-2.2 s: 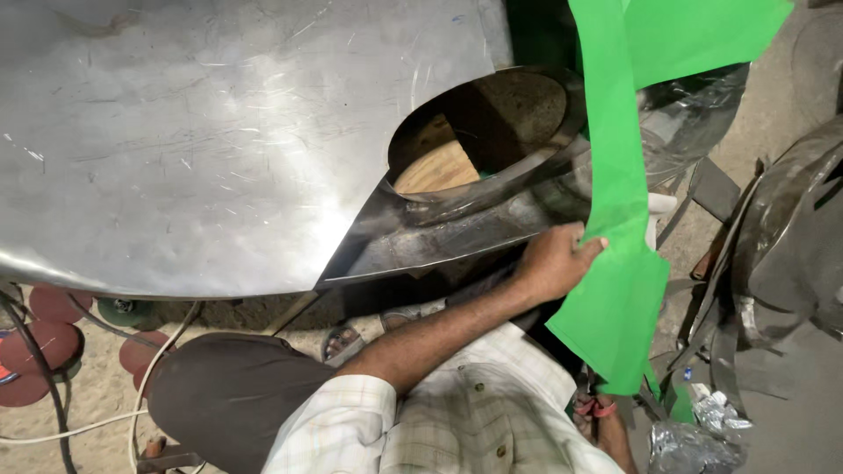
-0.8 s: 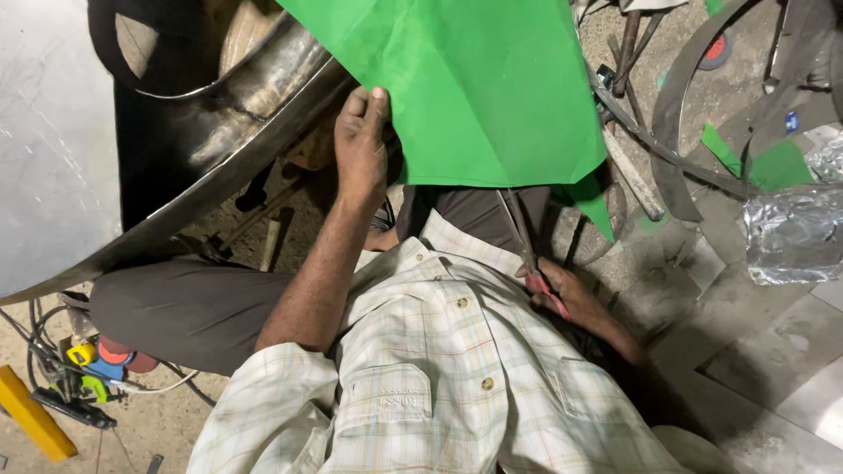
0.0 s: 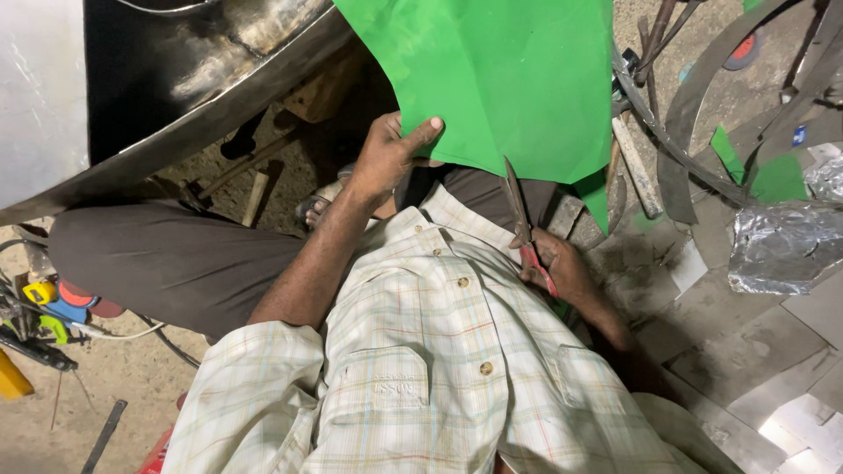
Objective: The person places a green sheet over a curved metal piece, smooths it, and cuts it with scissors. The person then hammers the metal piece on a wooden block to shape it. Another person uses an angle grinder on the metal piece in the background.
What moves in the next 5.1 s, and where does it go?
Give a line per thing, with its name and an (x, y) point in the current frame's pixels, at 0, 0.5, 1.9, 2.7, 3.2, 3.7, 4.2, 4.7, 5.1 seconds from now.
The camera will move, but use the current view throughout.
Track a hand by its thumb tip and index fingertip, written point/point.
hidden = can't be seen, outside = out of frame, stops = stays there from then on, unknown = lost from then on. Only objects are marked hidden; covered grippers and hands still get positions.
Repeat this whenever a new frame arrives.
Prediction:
green sheet: (501, 72) (496, 89) (505, 95) (501, 93) (508, 94) (504, 89) (516, 78) (505, 69) (471, 10)
red-handled scissors: (524, 232) (528, 236) (531, 231) (524, 212) (525, 211) (523, 205) (521, 194) (518, 193) (512, 182)
left hand: (437, 120)/(446, 130) (436, 129)/(448, 137) (439, 130)/(450, 140) (439, 137)/(448, 146) (440, 139)/(449, 146) (438, 145)/(451, 149) (438, 143)/(451, 147) (436, 145)/(449, 147) (428, 135)/(442, 135)
right hand: (513, 276)/(513, 248) (518, 274)/(515, 247) (514, 277)/(519, 250) (515, 266)/(512, 231) (506, 264)/(512, 233) (509, 267)/(508, 229) (506, 250)/(507, 221) (502, 243)/(505, 212) (499, 233)/(496, 206)

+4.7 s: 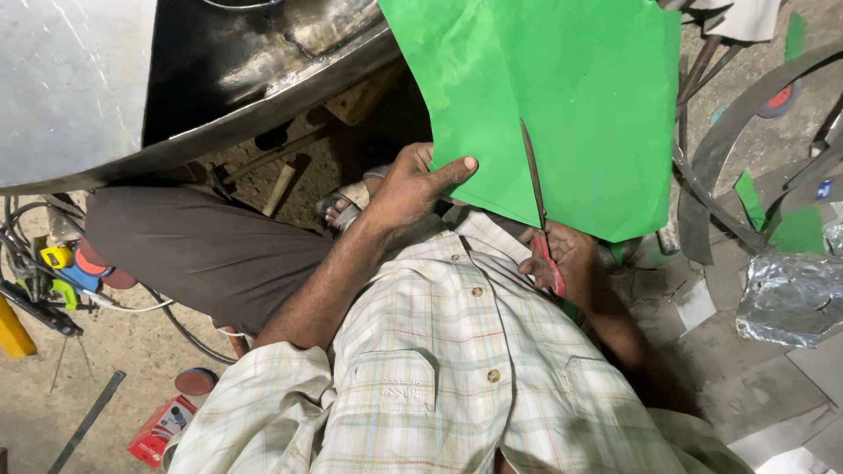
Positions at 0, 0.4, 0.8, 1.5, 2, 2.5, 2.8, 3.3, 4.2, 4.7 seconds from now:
green sheet: (547, 99) (522, 39) outside (376, 50) outside outside outside outside outside outside
red-handled scissors: (541, 217) (537, 207) (533, 233) (415, 18) outside outside outside outside outside outside
left hand: (470, 164)/(481, 167) (464, 154)/(477, 155) (458, 71)/(457, 74) (338, 14)/outside outside outside outside outside (48, 163)/outside outside
right hand: (520, 264)/(526, 235) (519, 255)/(517, 228) (517, 273)/(531, 246) (422, 72)/(451, 9) (486, 31)/outside outside outside (186, 69)/outside outside outside

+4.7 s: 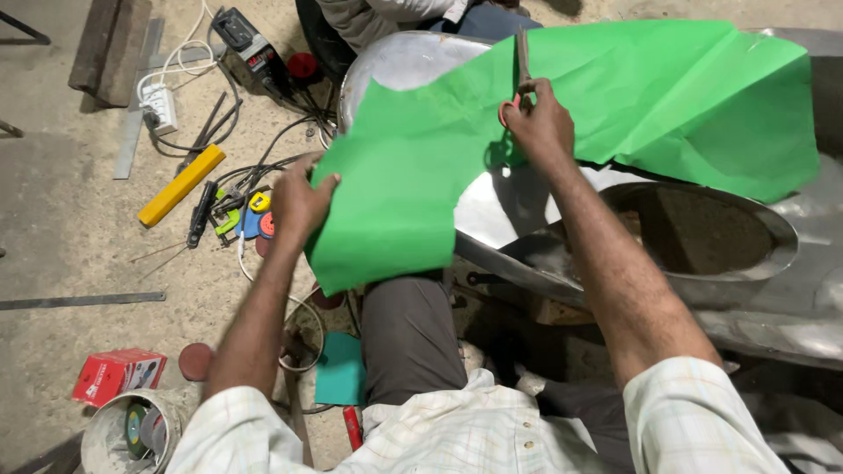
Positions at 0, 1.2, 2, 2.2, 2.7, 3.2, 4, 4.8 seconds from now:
green sheet: (573, 95) (505, 142) (505, 142) (505, 142) (505, 142) (505, 142) (505, 142) (619, 98)
red-handled scissors: (522, 79) outside stops
left hand: (333, 179)/(318, 156) (508, 238)/(516, 214) (515, 240)/(517, 212) (516, 241)/(519, 214) (507, 244)/(514, 220) (499, 249)/(513, 229) (477, 227)/(507, 207) (537, 228)/(545, 179)
right hand: (506, 105)/(524, 86) outside (732, 469)/(741, 471) (729, 439)/(738, 424) (650, 276)/(655, 243) (569, 318)/(586, 283) (555, 294)/(576, 289) (664, 193)/(775, 134)

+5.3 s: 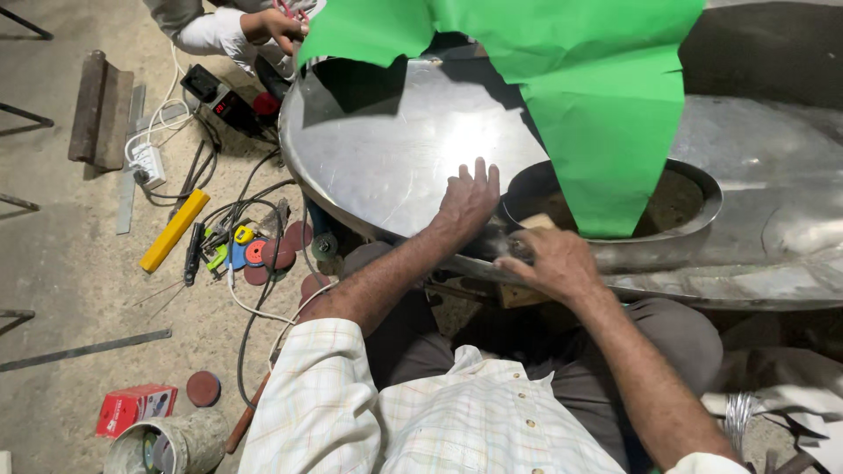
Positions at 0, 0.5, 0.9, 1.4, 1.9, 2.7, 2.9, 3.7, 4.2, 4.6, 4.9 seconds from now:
left hand: (475, 191)/(481, 169) (484, 181)/(481, 165) (486, 203)/(490, 167) (475, 257)/(468, 211) (451, 256)/(456, 214) (444, 229)/(438, 214) (443, 228)/(438, 215) (506, 205)/(503, 158) (519, 186)/(509, 145) (516, 189)/(506, 146) (512, 192)/(503, 146)
right hand: (497, 266)/(516, 235) (486, 275)/(509, 271) (485, 274)/(507, 270) (488, 284)/(514, 280) (462, 272)/(479, 260) (461, 277)/(485, 276) (462, 280)/(484, 277) (469, 281)/(487, 269) (614, 60)/(621, 67) (605, 55)/(608, 59) (597, 55)/(602, 59)

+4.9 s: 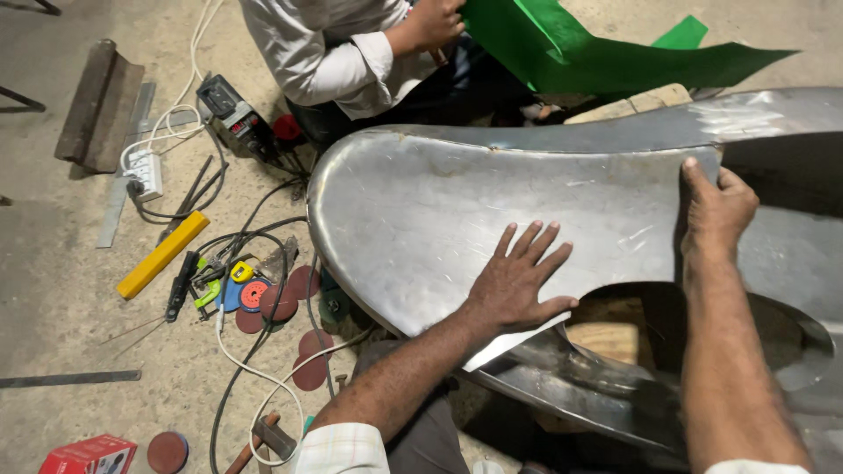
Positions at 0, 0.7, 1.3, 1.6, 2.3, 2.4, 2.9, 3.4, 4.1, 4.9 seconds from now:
left hand: (576, 305)/(567, 244) (576, 301)/(568, 247) (520, 306)/(517, 266) (443, 292)/(434, 259) (170, 377)/(179, 372) (189, 400)/(217, 387) (313, 268)/(318, 233) outside (503, 264)/(467, 203) (366, 95)/(385, 139)
right hand: (689, 160)/(692, 163) (689, 165)/(694, 165) outside outside outside (647, 460)/(645, 453) (771, 444)/(766, 442) (676, 407)/(688, 389) (670, 406)/(691, 392) (667, 410)/(693, 404)

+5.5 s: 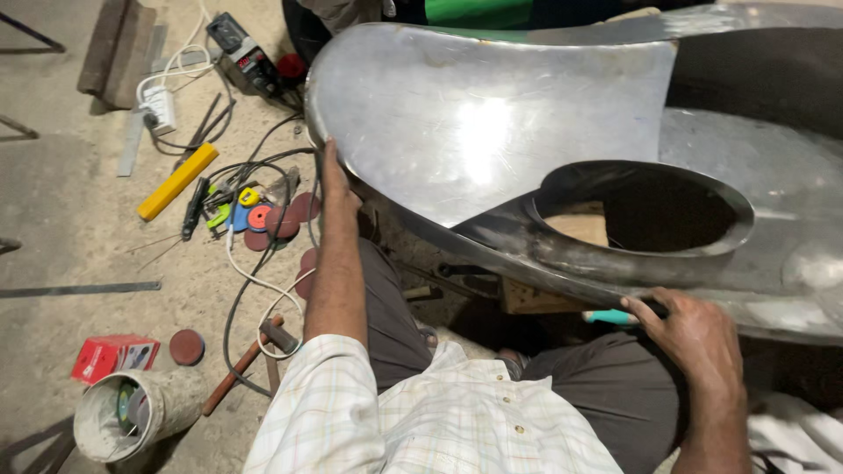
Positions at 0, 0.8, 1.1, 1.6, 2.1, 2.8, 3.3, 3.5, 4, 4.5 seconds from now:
left hand: (330, 132)/(339, 141) (320, 135)/(335, 137) (321, 139)/(336, 142) (322, 138)/(342, 134) (325, 134)/(338, 137) (313, 129)/(331, 138) (366, 110)/(317, 88) (422, 121)/(390, 81) (439, 230)/(437, 185) (431, 216)/(433, 186)
right hand: (624, 307)/(646, 303) (632, 309)/(643, 298) (632, 316)/(647, 306) (634, 311)/(649, 302) (636, 308)/(650, 299) (640, 301)/(653, 298) (642, 304)/(659, 298) (639, 305)/(652, 295) (627, 306)/(640, 296) (629, 304)/(647, 296)

